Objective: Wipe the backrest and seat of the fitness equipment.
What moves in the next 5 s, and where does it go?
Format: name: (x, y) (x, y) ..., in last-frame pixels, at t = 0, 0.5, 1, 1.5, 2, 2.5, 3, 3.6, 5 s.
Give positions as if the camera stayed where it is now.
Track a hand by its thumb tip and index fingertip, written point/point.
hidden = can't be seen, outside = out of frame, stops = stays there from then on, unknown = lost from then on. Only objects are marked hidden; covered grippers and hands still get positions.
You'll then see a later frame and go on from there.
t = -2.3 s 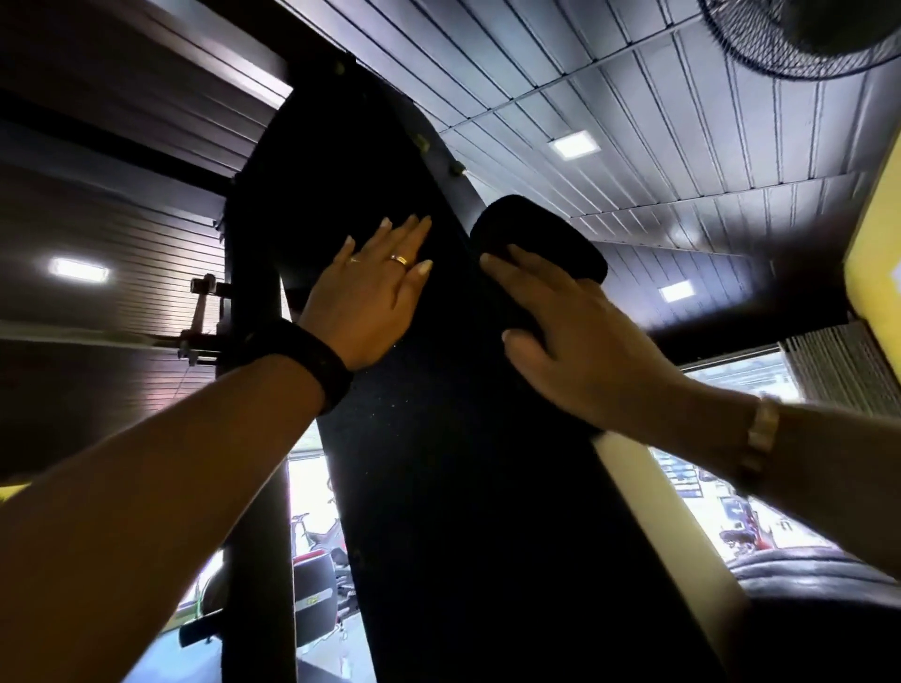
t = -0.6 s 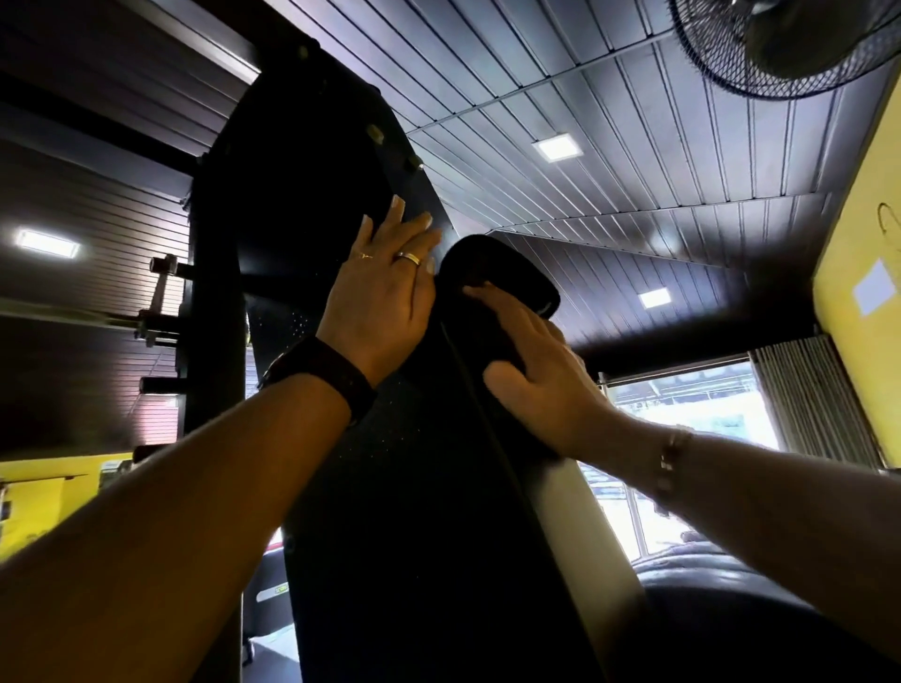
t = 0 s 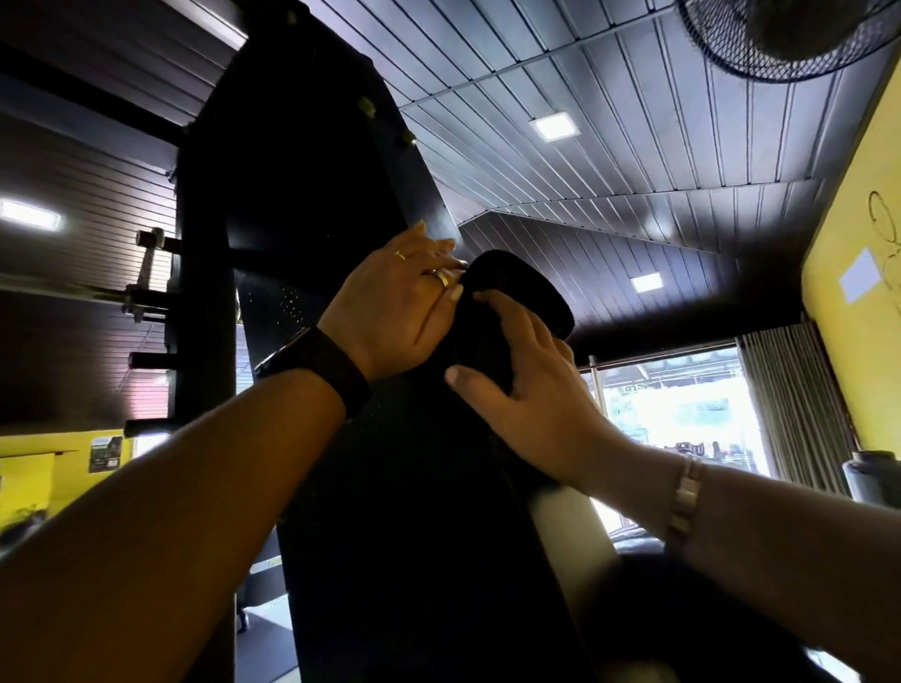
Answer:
dark cleaning cloth with green trim: (507, 331) (466, 282) (388, 197) (307, 167) (310, 130) (273, 214) (268, 232) (267, 295) (284, 444)
left hand: (454, 281)/(443, 273) (411, 270)/(408, 213) (255, 231)/(257, 189) (232, 246)/(246, 202) (258, 234)/(262, 191) (251, 242)/(272, 200) (206, 247)/(229, 229) (236, 251)/(251, 214) (279, 306)/(298, 262)
right hand: (449, 374)/(473, 286) (419, 339)/(433, 241) (353, 233)/(339, 180) (297, 211)/(276, 133) (303, 178)/(294, 120) (257, 255)/(262, 195) (260, 271)/(243, 227) (248, 332)/(252, 282) (280, 496)/(265, 437)

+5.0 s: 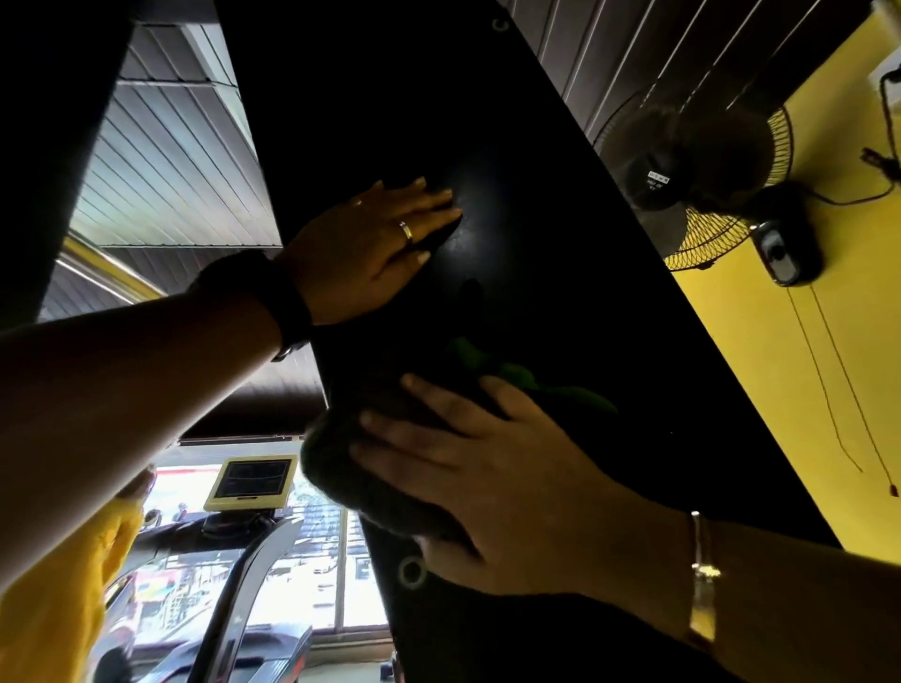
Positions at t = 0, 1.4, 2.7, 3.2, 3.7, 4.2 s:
dark cleaning cloth with green trim: (429, 451) (405, 478) outside outside outside outside
left hand: (429, 253)/(451, 212) (447, 298)/(482, 272) (511, 490)/(541, 419) (505, 493)/(541, 425) (504, 491)/(539, 427) (594, 644)/(604, 553)
right hand: (420, 537)/(365, 438) (380, 561)/(333, 474) outside outside outside outside/(746, 631)

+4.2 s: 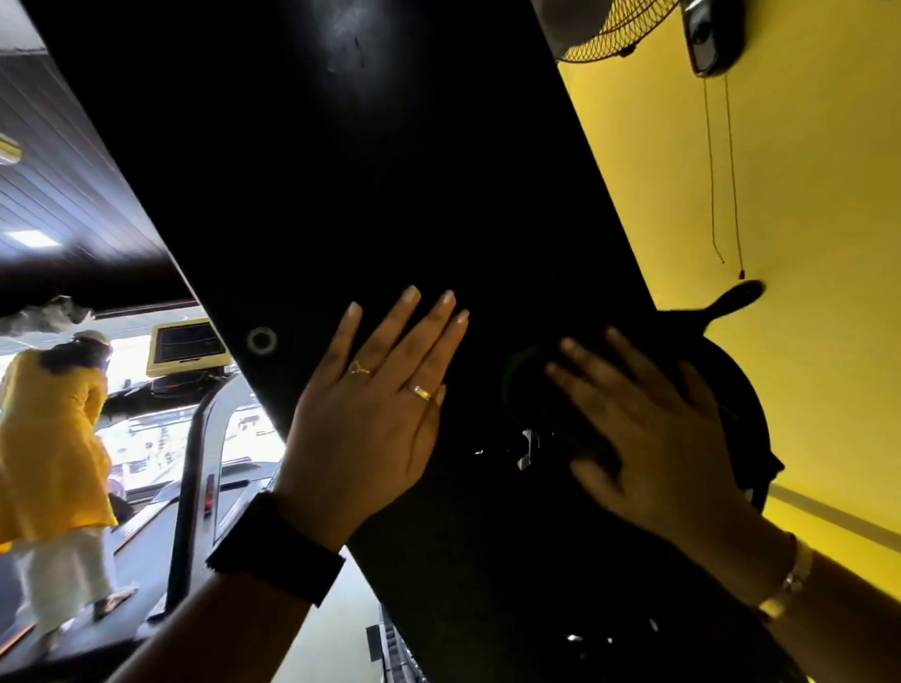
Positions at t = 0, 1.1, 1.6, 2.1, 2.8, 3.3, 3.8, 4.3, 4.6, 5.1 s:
dark cleaning cloth with green trim: (626, 401) (545, 162) (532, 157) (584, 217) outside (386, 46) (423, 172) outside outside (401, 198)
left hand: (434, 378)/(448, 311) (479, 400)/(447, 326) (482, 402)/(443, 325) (389, 267)/(355, 186) (270, 114)/(214, 24) (262, 119)/(206, 28) (264, 120)/(207, 29) (262, 122)/(203, 29) (263, 121)/(202, 22) (267, 127)/(207, 30)
right hand: (566, 444)/(555, 352) (454, 185)/(468, 103) (463, 176)/(460, 99) (514, 253)/(521, 169) outside (355, 151)/(293, 33) (421, 268)/(332, 177) (238, 19)/outside outside (363, 282)/(340, 159)

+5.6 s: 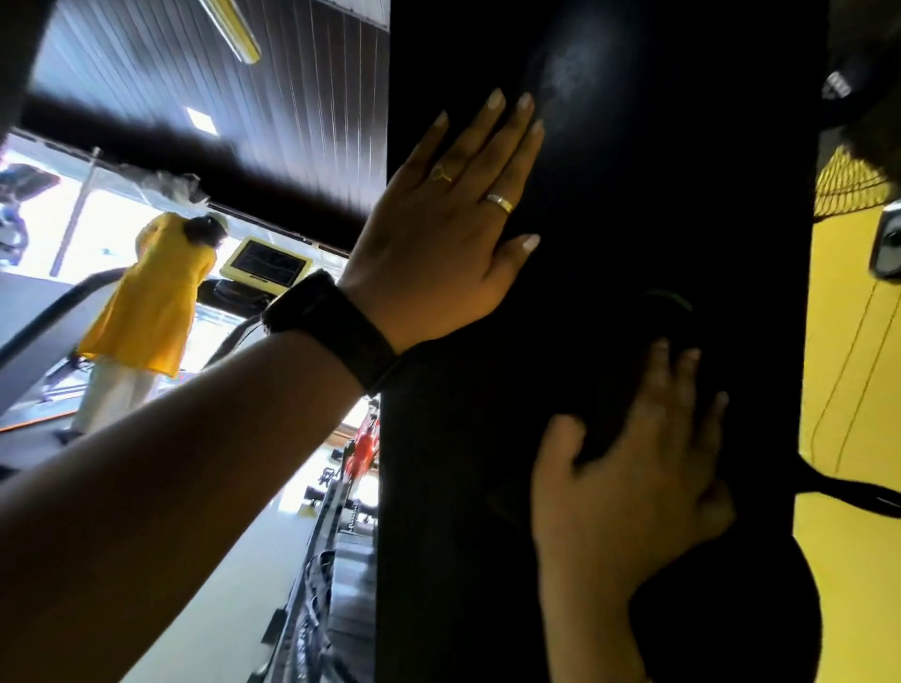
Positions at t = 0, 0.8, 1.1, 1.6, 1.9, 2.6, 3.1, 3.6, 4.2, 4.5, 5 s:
dark cleaning cloth with green trim: (662, 408) (450, 593) (461, 664) outside outside (666, 616) outside (721, 669) outside outside outside
left hand: (531, 227)/(529, 114) (504, 348)/(528, 262) (508, 427)/(547, 353) (505, 437)/(536, 373) (505, 466)/(535, 396) (532, 517)/(539, 434) (563, 621)/(575, 541) (572, 637)/(577, 552) (572, 673)/(584, 587) outside/(584, 644) outside
right hand: (577, 414)/(657, 341) (360, 647)/(405, 510) outside/(399, 579) outside outside (593, 621)/(676, 560) outside (670, 651)/(739, 626) outside outside outside

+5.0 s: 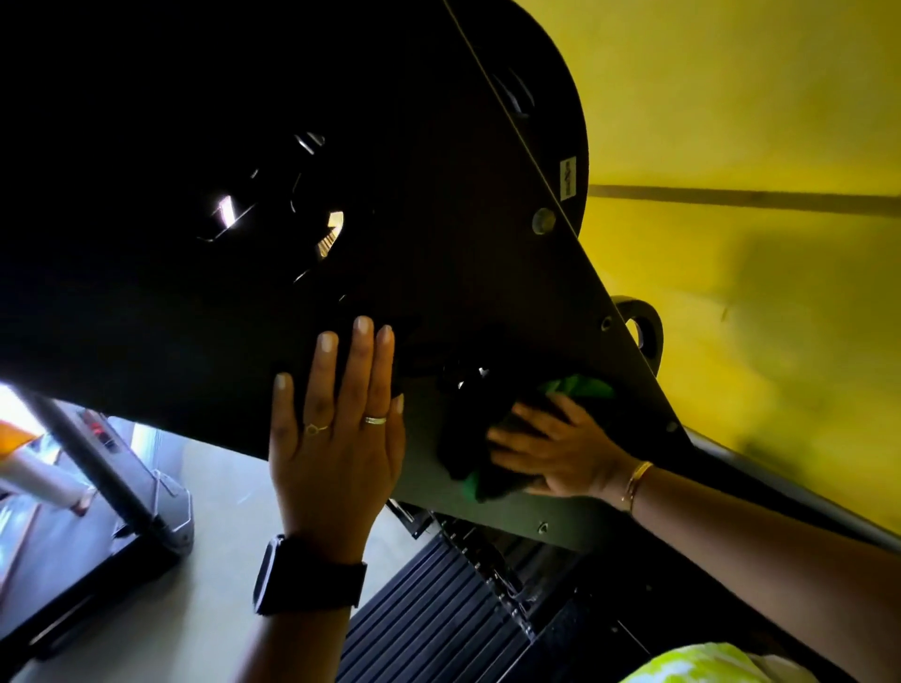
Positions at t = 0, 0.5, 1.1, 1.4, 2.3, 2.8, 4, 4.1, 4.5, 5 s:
dark cleaning cloth with green trim: (521, 430) (510, 489) (497, 340) (538, 439) (596, 409) (582, 365) (498, 339) (474, 318) (472, 254) (442, 432)
left hand: (388, 389)/(374, 329) (386, 395)/(372, 338) (413, 375)/(391, 314) (433, 369)/(419, 316) (503, 371)/(491, 320) (511, 375)/(499, 320) (409, 335)/(381, 264) (374, 325)/(337, 245) (317, 269)/(254, 171) (328, 285)/(264, 183)
right hand: (503, 459)/(483, 428) (492, 507)/(455, 508) (458, 372)/(465, 305) (504, 470)/(496, 423) (585, 402)/(627, 373) (541, 380)/(580, 334) (446, 368)/(449, 290) (428, 363)/(406, 286) (422, 300)/(446, 202) (433, 475)/(387, 451)

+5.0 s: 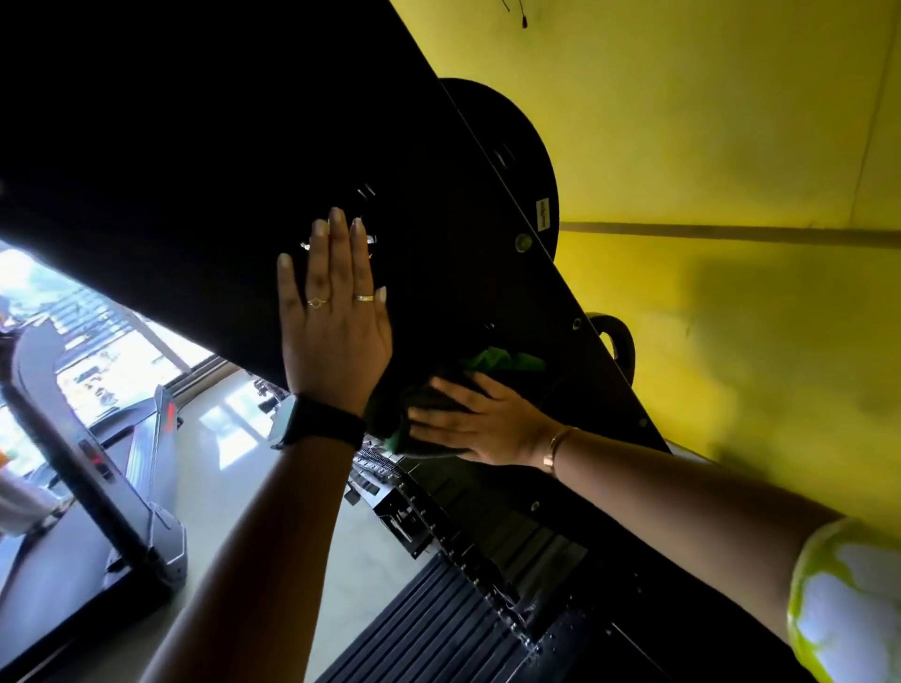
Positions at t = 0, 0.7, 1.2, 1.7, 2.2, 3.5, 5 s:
dark cleaning cloth with green trim: (450, 401) (469, 257) (439, 155) (553, 325) (480, 387) (440, 214) (488, 326)
right hand: (443, 438)/(410, 414) (441, 266)/(471, 217) (401, 200)/(427, 120) (540, 318)/(576, 297) (439, 407)/(444, 360) (406, 231)/(423, 167) (459, 352)/(477, 291)

